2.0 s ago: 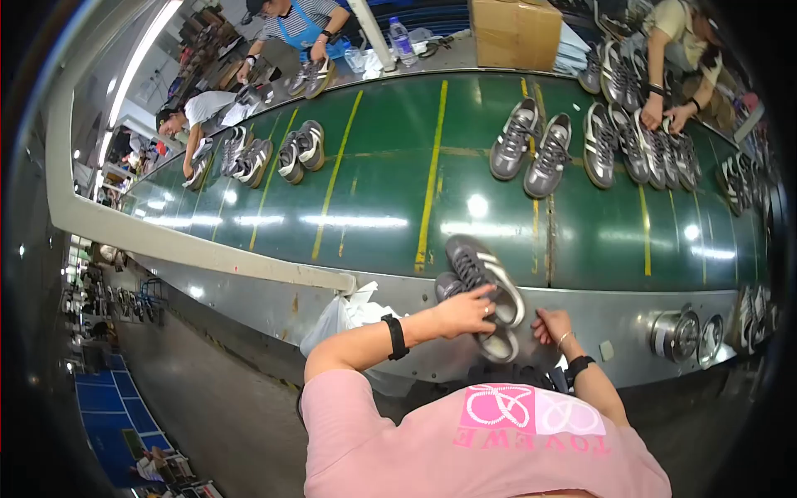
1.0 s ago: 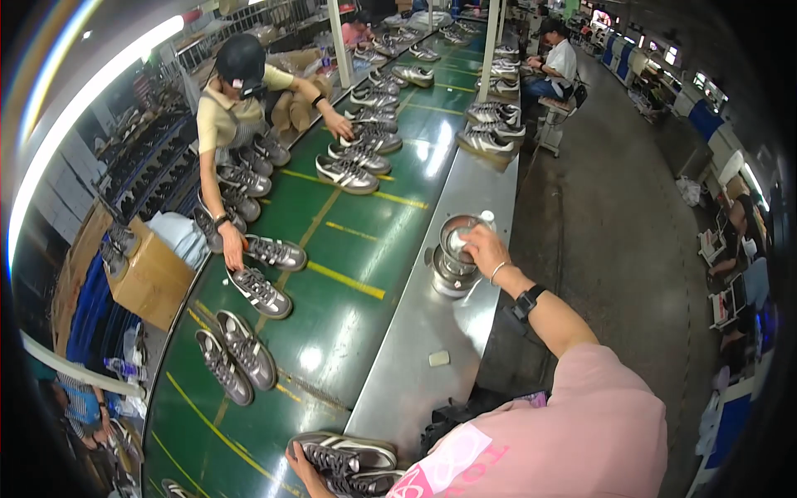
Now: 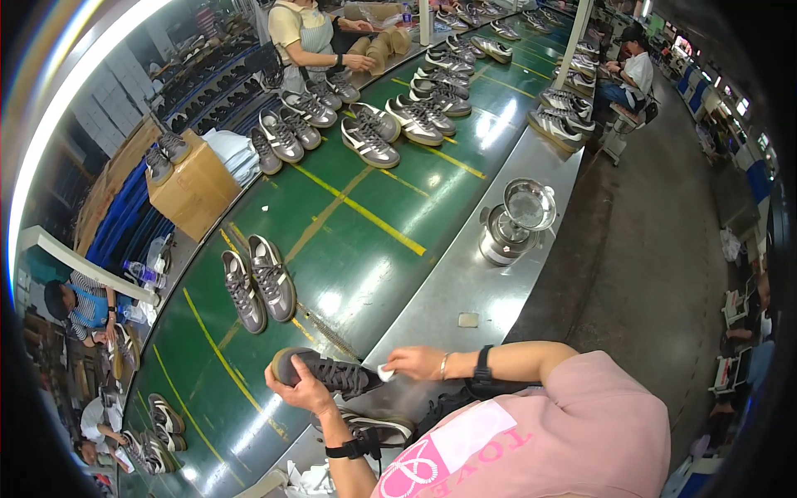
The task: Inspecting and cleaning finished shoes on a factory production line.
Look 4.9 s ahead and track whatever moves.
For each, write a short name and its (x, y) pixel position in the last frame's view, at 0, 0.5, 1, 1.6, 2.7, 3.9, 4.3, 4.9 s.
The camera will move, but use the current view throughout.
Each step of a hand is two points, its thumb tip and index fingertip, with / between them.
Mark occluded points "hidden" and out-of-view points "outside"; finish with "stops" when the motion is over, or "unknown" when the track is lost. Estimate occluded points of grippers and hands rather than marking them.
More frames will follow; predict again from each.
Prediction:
gray sneaker with white stripes: (326, 373) (336, 353) (332, 349) (376, 330) (402, 350) stops
gray sneaker with white stripes: (371, 430) (371, 430) (371, 430) (371, 430) (384, 404) (347, 316) (351, 304) (367, 290)
small white cloth: (385, 371) hidden hidden hidden (526, 182) hidden hidden hidden
left hand: (292, 358)/(271, 363) (305, 349)/(283, 353) (294, 355)/(275, 362) (338, 337)/(312, 338) (341, 391)/(336, 397) (331, 286)/(300, 291) (331, 279)/(302, 285) (346, 264)/(315, 267)
right hand: (401, 371)/(386, 370) (380, 382)/(373, 378) (382, 382)/(377, 379) (416, 372)/(411, 370) (534, 188)/(529, 182) (410, 343)/(405, 338) (419, 336)/(403, 339) (417, 334)/(408, 335)

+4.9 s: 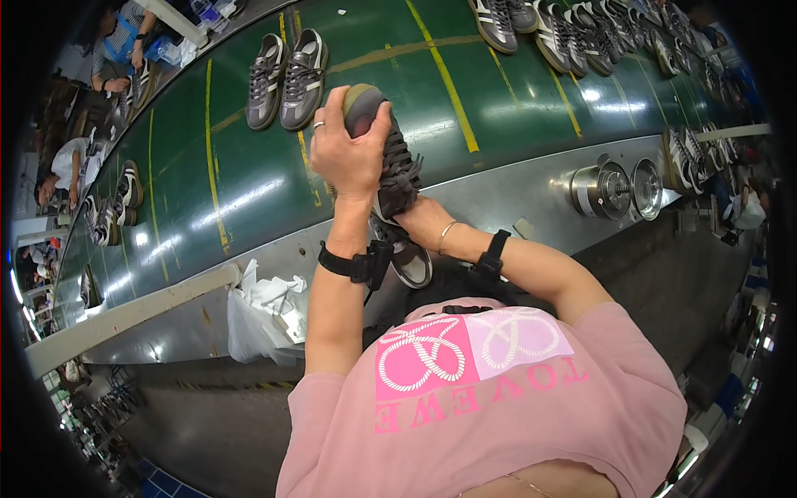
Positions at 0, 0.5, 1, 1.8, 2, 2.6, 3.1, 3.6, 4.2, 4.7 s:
gray sneaker with white stripes: (408, 258) (408, 258) (408, 258) (410, 218) (411, 221) (411, 217) (415, 216) (421, 215) (426, 211) (439, 204)
gray sneaker with white stripes: (384, 154) (325, 203) (357, 231) (358, 233) (357, 232) (357, 227) (363, 224) (382, 238) (388, 234) (395, 229)
small white cloth: hidden (563, 161) (650, 184) hidden hidden hidden hidden hidden hidden hidden
left hand: (387, 107)/(348, 89) (271, 152)/(265, 150) (365, 233)/(347, 214) (382, 269)/(356, 254) (399, 270)/(370, 252) (393, 263)/(376, 251) (373, 259)/(345, 241) (367, 239)/(354, 231) (359, 229)/(359, 224) (391, 257)/(367, 235)
right hand: (412, 226)/(403, 220) (574, 176)/(571, 163) (654, 186)/(656, 177) (429, 248)/(415, 242) (440, 248)/(429, 240) (433, 268)/(435, 250) (443, 246)/(439, 211) (439, 200)/(432, 188) (440, 186)/(435, 183) (476, 212)/(459, 187)

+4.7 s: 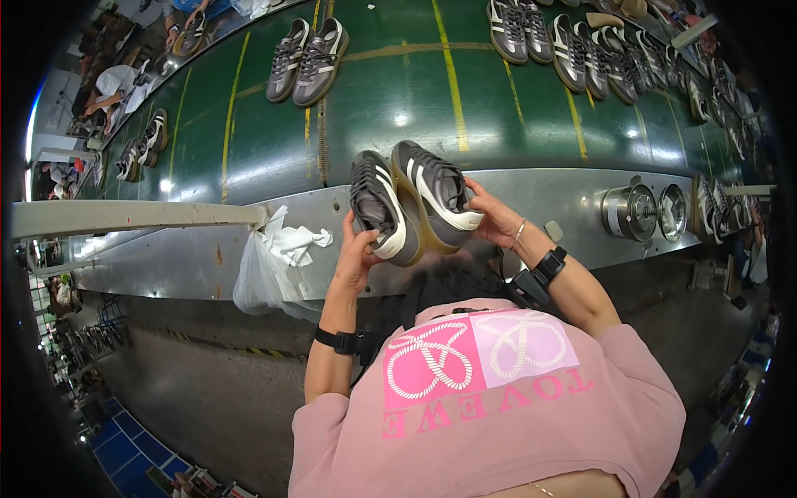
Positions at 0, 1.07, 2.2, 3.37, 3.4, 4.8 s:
gray sneaker with white stripes: (436, 193) (470, 185) hidden hidden hidden (459, 102)
gray sneaker with white stripes: (385, 207) (410, 196) (454, 206) (458, 204) (458, 203) (463, 143)
small beige eraser block: (553, 230) (553, 230) (482, 200) (496, 225) (501, 216) (556, 211)
left hand: (376, 232)/(361, 209) (406, 246)/(401, 213) (450, 251)/(442, 215) (458, 245)/(451, 210) (458, 244)/(451, 209) (453, 113)/(455, 104)
right hand: (466, 206)/(457, 181) (506, 219)/(497, 186) (481, 198)/(488, 183) (494, 211)/(495, 204) (498, 208)/(497, 203) (555, 184)/(557, 187)

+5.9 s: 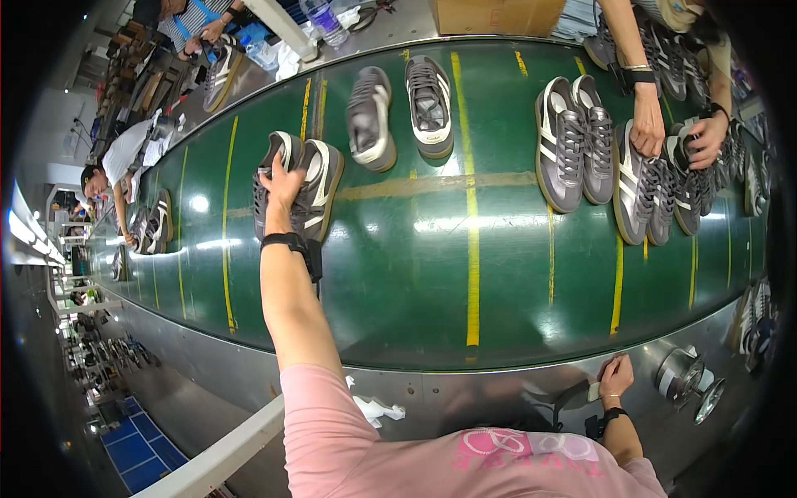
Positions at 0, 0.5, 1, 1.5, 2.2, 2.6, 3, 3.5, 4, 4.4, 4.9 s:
gray sneaker with white stripes: (316, 189) (330, 196) (474, 311) (529, 407) (549, 414) (564, 419) (578, 424) (588, 433) (589, 447) (593, 456) (600, 455)
gray sneaker with white stripes: (275, 182) (294, 187) (471, 377) (501, 439) hidden hidden hidden (496, 438) stops
small white cloth: hidden hidden hidden hidden (713, 379) (716, 372) (721, 393) (579, 419) hidden hidden hidden
left hand: (300, 173)/(278, 153) (305, 188)/(302, 184) (434, 339)/(446, 329) (488, 418)/(505, 415) (534, 345)/(513, 320) (553, 346)/(538, 318) (593, 368)/(570, 346) (586, 389)/(556, 387) (603, 407)/(584, 412) (617, 415)/(602, 426) (624, 415)/(619, 423)
right hand: (615, 361)/(616, 363) (619, 360)/(619, 363) (616, 350)/(617, 353) (631, 355)/(631, 349) (707, 386)/(712, 380) (709, 379)/(713, 372) (713, 400)/(720, 397) (587, 422)/(585, 421) (571, 389)/(567, 385) (563, 397)/(561, 387) (570, 399)/(568, 393)

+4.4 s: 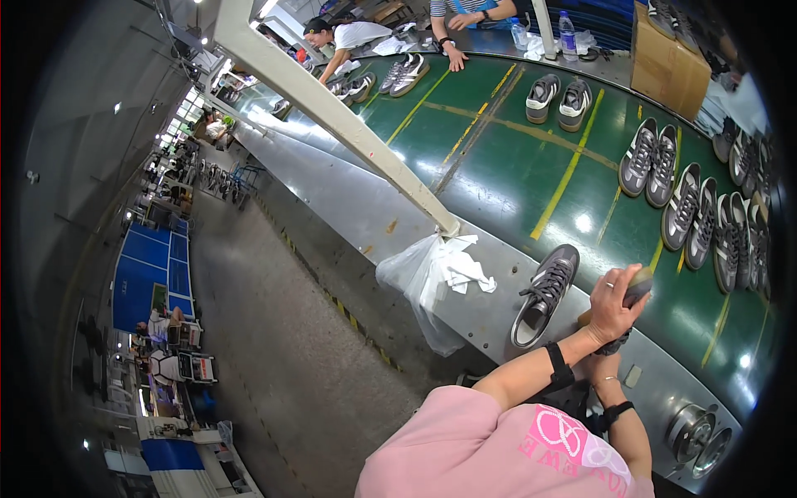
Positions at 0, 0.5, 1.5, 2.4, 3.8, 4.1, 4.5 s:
gray sneaker with white stripes: (623, 309) (626, 319) (625, 378) stops
gray sneaker with white stripes: (544, 296) (544, 296) (562, 294) (613, 281) (683, 323) stops
left hand: (644, 291)/(635, 262) (649, 304)/(646, 276) (611, 277)/(607, 253) (641, 229)/(623, 205) (718, 298)/(715, 266) (711, 286)/(707, 253) (716, 291)/(712, 259)
right hand: (590, 347)/(593, 336) (597, 346)/(598, 339) (651, 380)/(655, 369) (653, 371)/(656, 359) (631, 362)/(628, 355) (635, 371)/(633, 352) (628, 376)/(625, 359)

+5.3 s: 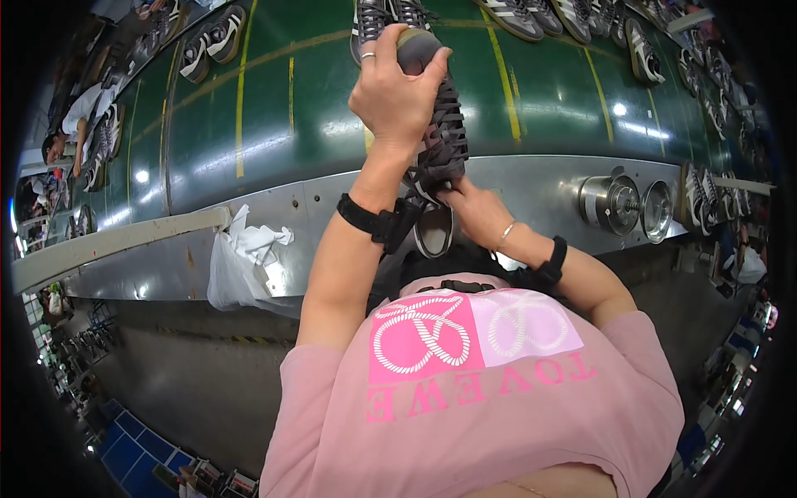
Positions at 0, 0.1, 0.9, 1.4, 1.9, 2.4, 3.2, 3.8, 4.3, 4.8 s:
gray sneaker with white stripes: (432, 222) (432, 222) (432, 222) (432, 222) (432, 222) (410, 217) (412, 223) (411, 216) (413, 216) (420, 193)
gray sneaker with white stripes: (435, 118) (438, 111) (410, 117) (358, 187) (362, 196) (358, 204) (362, 196) (364, 196) (379, 193) (386, 180)
small white cloth: hidden hidden (443, 204) (522, 194) (537, 200) (537, 200) (537, 200) (537, 200) (537, 200) hidden
left hand: (447, 55)/(405, 33) (452, 53)/(409, 29) (404, 52)/(359, 35) (322, 118)/(314, 117) (370, 186)/(357, 165) (379, 216)/(381, 207) (403, 233)/(385, 223) (393, 255)/(390, 240) (409, 251)/(405, 242) (397, 211)/(368, 190)
right hand: (458, 208)/(445, 196) (446, 200)/(436, 192) (456, 204)/(443, 189) (531, 194)/(522, 188) (470, 200)/(466, 187) (430, 202)/(424, 197) (454, 228)/(442, 205) (451, 223)/(437, 218) (460, 218)/(453, 212) (455, 199)/(455, 164)

